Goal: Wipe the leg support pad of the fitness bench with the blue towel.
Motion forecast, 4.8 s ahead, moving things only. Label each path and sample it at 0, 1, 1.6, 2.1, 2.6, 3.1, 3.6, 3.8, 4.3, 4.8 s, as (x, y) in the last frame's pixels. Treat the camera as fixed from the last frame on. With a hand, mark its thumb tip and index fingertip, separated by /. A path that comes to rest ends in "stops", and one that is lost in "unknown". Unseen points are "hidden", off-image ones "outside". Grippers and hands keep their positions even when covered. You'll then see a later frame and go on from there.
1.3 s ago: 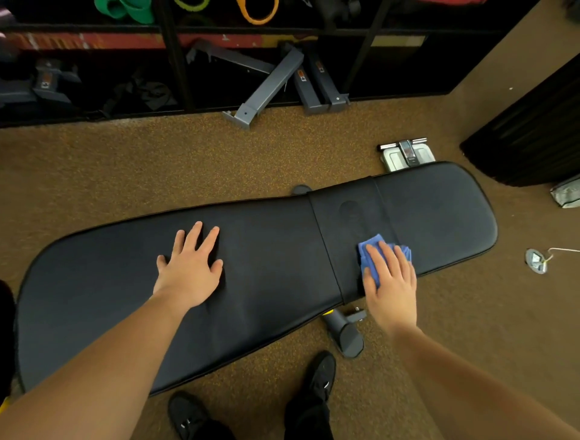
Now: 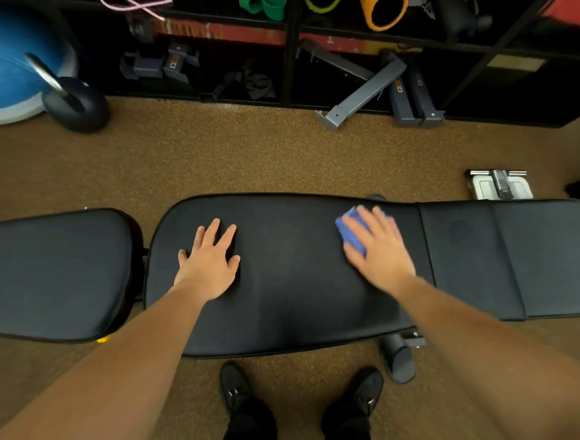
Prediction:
blue towel: (358, 230) (252, 204) (207, 297) (206, 321) (374, 295) (430, 279) hidden hidden outside outside
left hand: (235, 254)/(231, 222) (118, 275)/(112, 247) (102, 276)/(101, 245) (153, 311)/(155, 281) (240, 310)/(233, 275) (416, 304)/(398, 237) unknown
right hand: (348, 247)/(347, 222) (245, 214)/(245, 191) (224, 318)/(194, 309) (214, 351)/(189, 332) (372, 323)/(356, 291) (423, 236)/(401, 253) unknown

